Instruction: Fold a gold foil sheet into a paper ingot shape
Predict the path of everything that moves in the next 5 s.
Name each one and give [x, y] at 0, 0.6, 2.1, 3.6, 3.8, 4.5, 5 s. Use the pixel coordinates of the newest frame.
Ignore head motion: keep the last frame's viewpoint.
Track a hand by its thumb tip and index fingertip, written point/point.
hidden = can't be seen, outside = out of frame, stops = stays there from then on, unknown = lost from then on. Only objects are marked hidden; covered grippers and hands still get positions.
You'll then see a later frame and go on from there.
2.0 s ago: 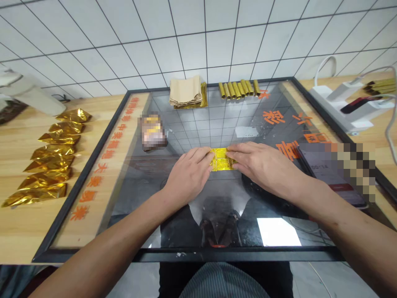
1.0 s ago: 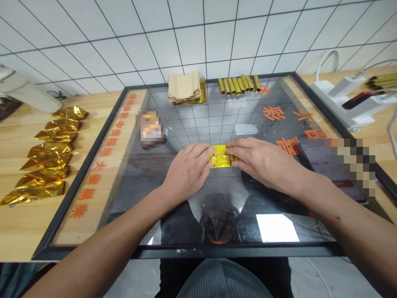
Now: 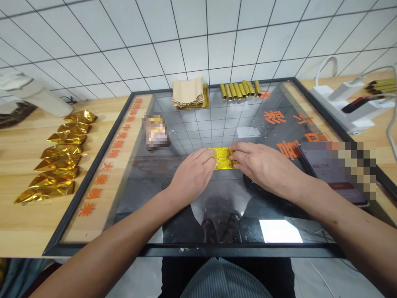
left hand: [215, 166]/[217, 167] [215, 165]/[219, 155] [214, 169]/[214, 168] [214, 166]/[214, 167] [216, 167]/[214, 167] [222, 170]/[225, 165] [231, 184]/[233, 174]

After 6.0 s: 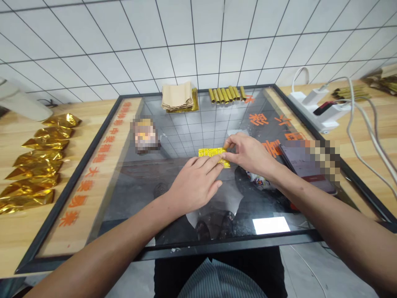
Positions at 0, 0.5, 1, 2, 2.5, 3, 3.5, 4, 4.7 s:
right hand: [224, 154]/[227, 150] [225, 148]/[229, 148] [226, 145]/[230, 148] [225, 147]/[231, 149] [226, 145]/[231, 148] [220, 144]/[230, 148] [220, 148]/[229, 149] [223, 145]/[232, 149] [227, 156]/[233, 153]

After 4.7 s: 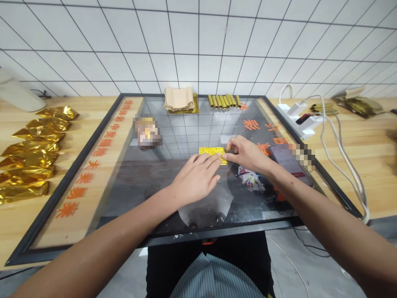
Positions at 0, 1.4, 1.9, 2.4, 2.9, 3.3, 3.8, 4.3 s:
right hand: [224, 155]/[229, 152] [226, 162]/[230, 158] [227, 161]/[230, 157] [225, 157]/[231, 156] [223, 150]/[231, 153] [224, 146]/[230, 148] [223, 148]/[230, 150] [223, 145]/[230, 149]

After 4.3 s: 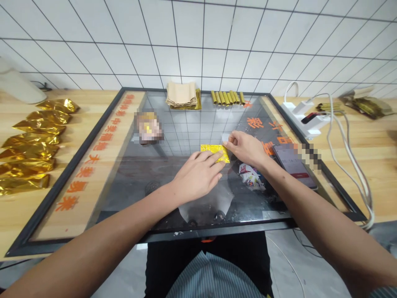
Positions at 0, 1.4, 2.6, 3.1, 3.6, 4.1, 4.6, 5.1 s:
left hand: [220, 174]/[224, 165] [220, 174]/[224, 165] [220, 173]/[224, 164] [220, 174]/[223, 165] [220, 174]/[224, 165] [220, 173]/[225, 164] [220, 173]/[225, 162] [219, 173]/[225, 157]
right hand: [226, 143]/[232, 147] [220, 143]/[230, 147] [222, 145]/[232, 147] [223, 141]/[231, 145] [226, 144]/[231, 147] [225, 152]/[232, 148] [228, 158]/[233, 153] [227, 159]/[232, 153]

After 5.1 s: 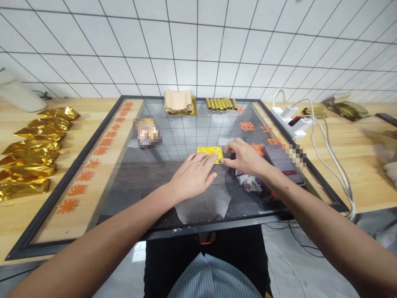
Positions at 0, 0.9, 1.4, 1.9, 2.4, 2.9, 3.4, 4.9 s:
left hand: [215, 173]/[219, 158] [215, 174]/[219, 162] [215, 174]/[221, 165] [215, 174]/[220, 165] [215, 174]/[219, 166] [214, 174]/[219, 164] [200, 159]/[209, 156] [189, 166]/[199, 169]
right hand: [221, 160]/[226, 155] [223, 158]/[226, 154] [223, 159]/[227, 155] [221, 155]/[227, 154] [220, 145]/[228, 148] [216, 147]/[224, 147] [214, 153]/[204, 154] [214, 152]/[202, 152]

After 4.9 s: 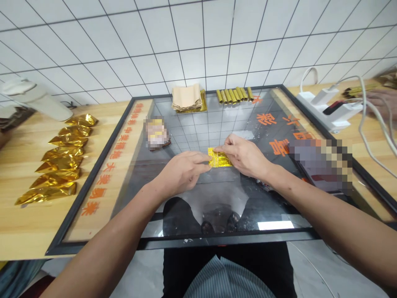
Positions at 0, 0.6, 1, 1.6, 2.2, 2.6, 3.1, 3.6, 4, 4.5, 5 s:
left hand: [200, 168]/[211, 171] [199, 162]/[213, 159] [204, 167]/[216, 165] [215, 167]/[215, 165] [214, 166]/[213, 166] [215, 164]/[213, 164] [213, 160]/[212, 162] [215, 162]/[213, 163] [213, 160]/[213, 163] [209, 158]/[211, 161] [215, 163]/[213, 162]
right hand: [228, 151]/[214, 152] [228, 151]/[214, 152] [231, 143]/[227, 139] [233, 145]/[233, 145] [238, 167]/[239, 165] [237, 163]/[238, 164] [234, 164]/[236, 161] [234, 159]/[237, 162] [234, 162]/[235, 160] [234, 161]/[235, 157] [235, 158]/[232, 158]

